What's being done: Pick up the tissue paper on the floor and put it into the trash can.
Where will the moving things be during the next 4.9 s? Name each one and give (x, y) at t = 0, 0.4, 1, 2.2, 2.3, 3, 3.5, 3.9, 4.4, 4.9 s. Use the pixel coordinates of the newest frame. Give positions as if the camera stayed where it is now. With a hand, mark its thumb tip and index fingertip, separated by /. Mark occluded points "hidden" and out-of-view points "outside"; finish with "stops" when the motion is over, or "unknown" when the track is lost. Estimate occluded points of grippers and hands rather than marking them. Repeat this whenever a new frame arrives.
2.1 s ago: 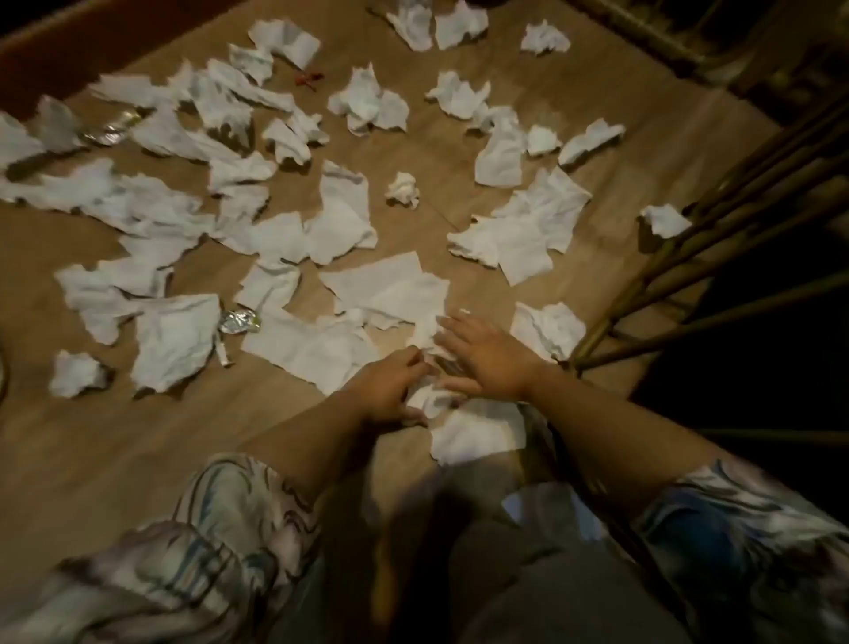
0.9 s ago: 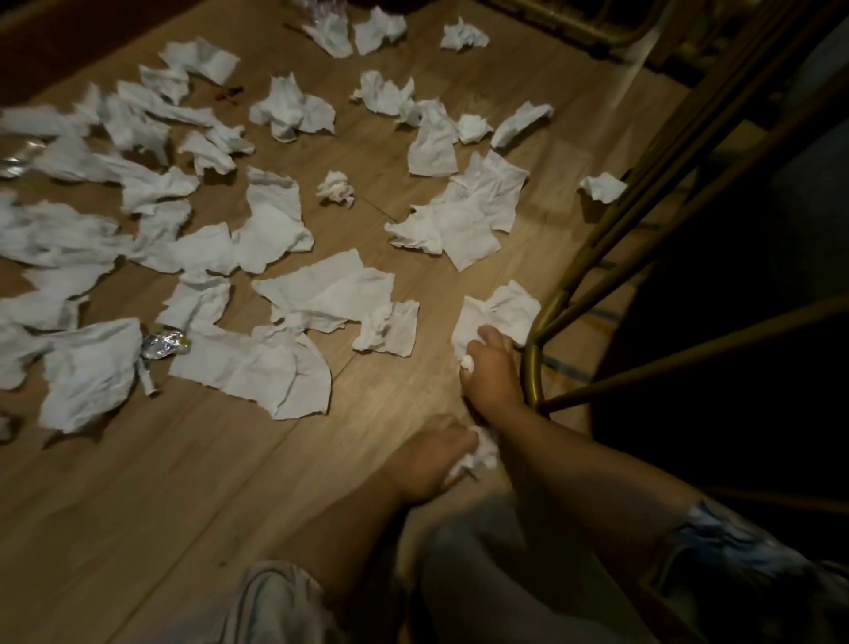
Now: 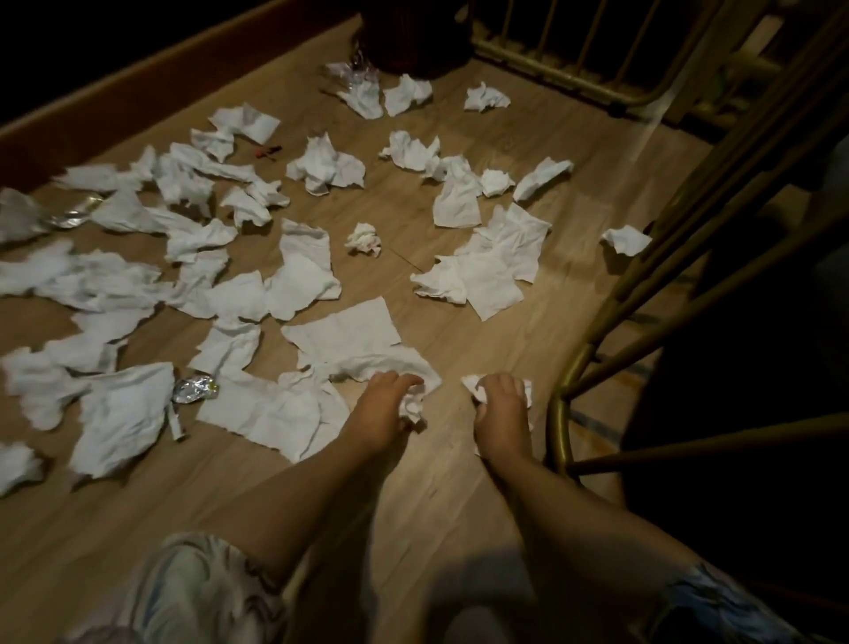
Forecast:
bunch of white tissues: (411, 402) (294, 321) (287, 398) outside hidden hidden hidden outside outside outside
crumpled white tissue: (497, 390) (346, 331) (314, 395) outside hidden hidden outside outside outside outside
left hand: (420, 412)/(425, 382) (260, 297)/(270, 279) (299, 426)/(255, 377) outside unknown
right hand: (485, 402)/(475, 389) (343, 316)/(328, 306) (300, 425)/(315, 351) outside unknown

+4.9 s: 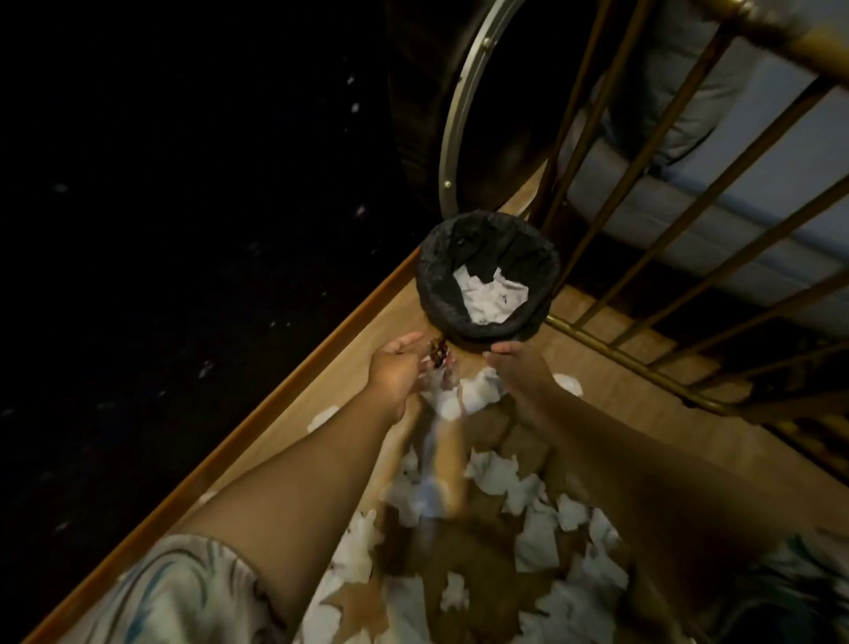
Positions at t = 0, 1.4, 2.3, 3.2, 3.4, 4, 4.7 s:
left hand: (424, 346)/(425, 335) outside/(215, 640) outside outside outside outside outside
right hand: (482, 357)/(486, 355) outside/(233, 627) outside outside outside outside outside/(409, 623)

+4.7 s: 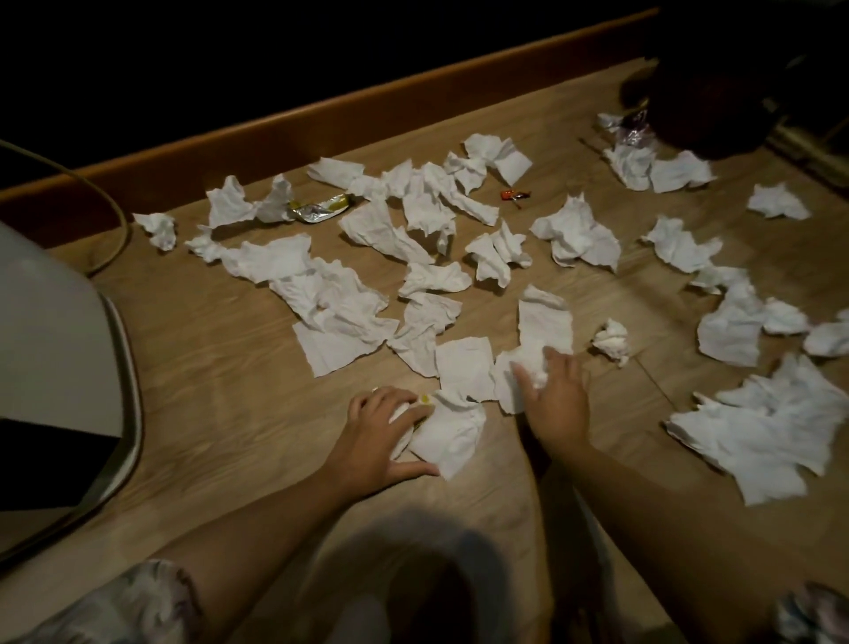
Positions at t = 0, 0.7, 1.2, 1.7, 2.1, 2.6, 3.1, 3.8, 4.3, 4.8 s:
white tissue wad: (418, 428) (390, 418) (327, 390) (314, 345) (200, 179) (228, 55) (466, 13) outside outside hidden
large white tissue: (537, 343) (544, 344) (459, 385) (417, 334) (276, 140) outside outside outside outside hidden
crumpled silver foil wrapper: (423, 400) hidden hidden hidden (231, 236) (240, 111) (454, 66) (705, 29) hidden hidden
left hand: (440, 468)/(430, 404) (395, 431)/(392, 431) (353, 384)/(343, 383) (345, 326)/(338, 321) (201, 138)/(221, 169) outside/(222, 21) outside/(450, 8) outside outside outside
right hand: (515, 364)/(545, 351) (536, 349)/(544, 343) (433, 395)/(467, 367) (409, 343)/(413, 315) (270, 141)/(297, 154) outside/(329, 0) outside outside outside outside

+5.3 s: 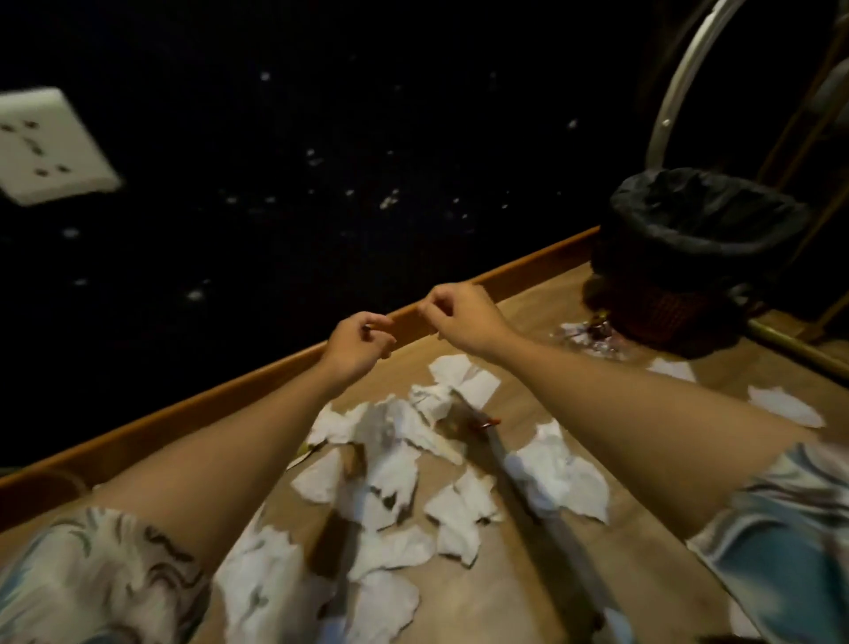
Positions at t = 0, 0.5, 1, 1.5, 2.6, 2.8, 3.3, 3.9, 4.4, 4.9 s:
bunch of wrinkled white tissues: (265, 584) (265, 584) (287, 613) (297, 620) (291, 642) (275, 588) (277, 564) (310, 515) (397, 360) (678, 242)
bunch of crumpled white tissues: (393, 548) (385, 560) (378, 571) (378, 581) (344, 577) (332, 531) (394, 462) (379, 487) (458, 355) (740, 254)
long white tissue strip: (427, 436) (427, 436) (427, 436) (427, 436) (427, 436) (427, 436) (427, 436) (445, 451) (428, 460) (428, 460)
left hand: (389, 334)/(391, 323) (298, 569)/(301, 553) (301, 599)/(320, 574) (325, 620)/(313, 612) outside/(301, 608) (292, 582)/(279, 560) (272, 584)/(280, 546) (314, 527)/(311, 509) (425, 331)/(417, 321) (723, 184)/(671, 199)
right hand: (420, 304)/(427, 323) (330, 600)/(339, 581) outside/(348, 632) (375, 607)/(378, 563) (320, 594)/(333, 572) (285, 534)/(319, 538) (386, 488)/(381, 475) (370, 478)/(379, 476) (453, 306)/(448, 325) (758, 219)/(742, 228)

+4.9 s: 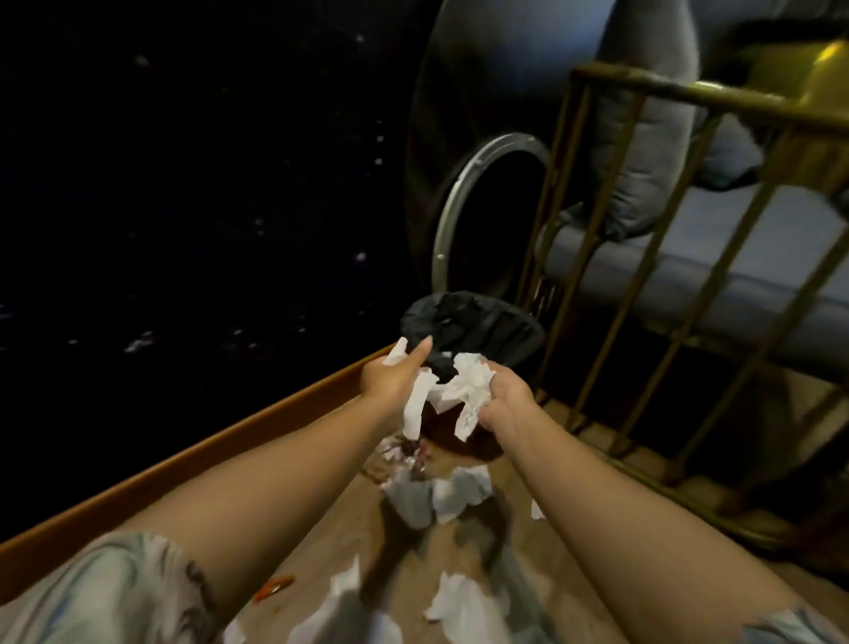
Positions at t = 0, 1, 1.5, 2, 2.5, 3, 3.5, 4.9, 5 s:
bunch of wrinkled white tissues: (414, 385) (456, 352) (456, 352) hidden hidden hidden hidden hidden hidden
bunch of crumpled white tissues: (467, 390) (476, 352) (476, 352) hidden hidden hidden hidden hidden hidden
left hand: (432, 339)/(409, 343) (429, 306)/(426, 315) (302, 413)/(305, 405) outside outside outside outside outside outside
right hand: (474, 360)/(465, 368) (493, 330)/(487, 317) (350, 383)/(348, 395) (57, 570)/(58, 565) outside outside outside outside outside

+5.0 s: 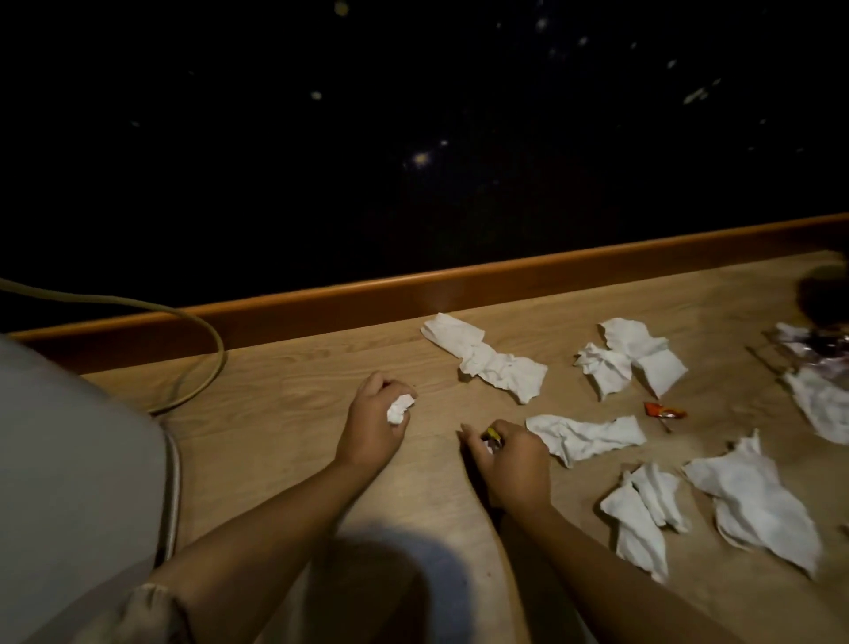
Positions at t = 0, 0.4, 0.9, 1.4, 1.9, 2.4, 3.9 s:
small white tissue wad: (399, 409) (477, 398) (508, 409) (618, 306) outside outside outside
silver and yellow wrapper: (492, 438) (571, 430) (546, 452) (733, 329) hidden hidden outside
long white tissue strip: (585, 436) (581, 431) (535, 445) (746, 408) outside outside outside
left hand: (404, 411)/(416, 395) (506, 412)/(495, 371) (523, 428)/(509, 415) (646, 333)/(626, 306) outside outside (720, 240)/(734, 235)
right hand: (467, 423)/(486, 444) (559, 417)/(561, 423) (545, 466)/(542, 452) (691, 336)/(719, 352) outside outside (788, 234)/(778, 259)

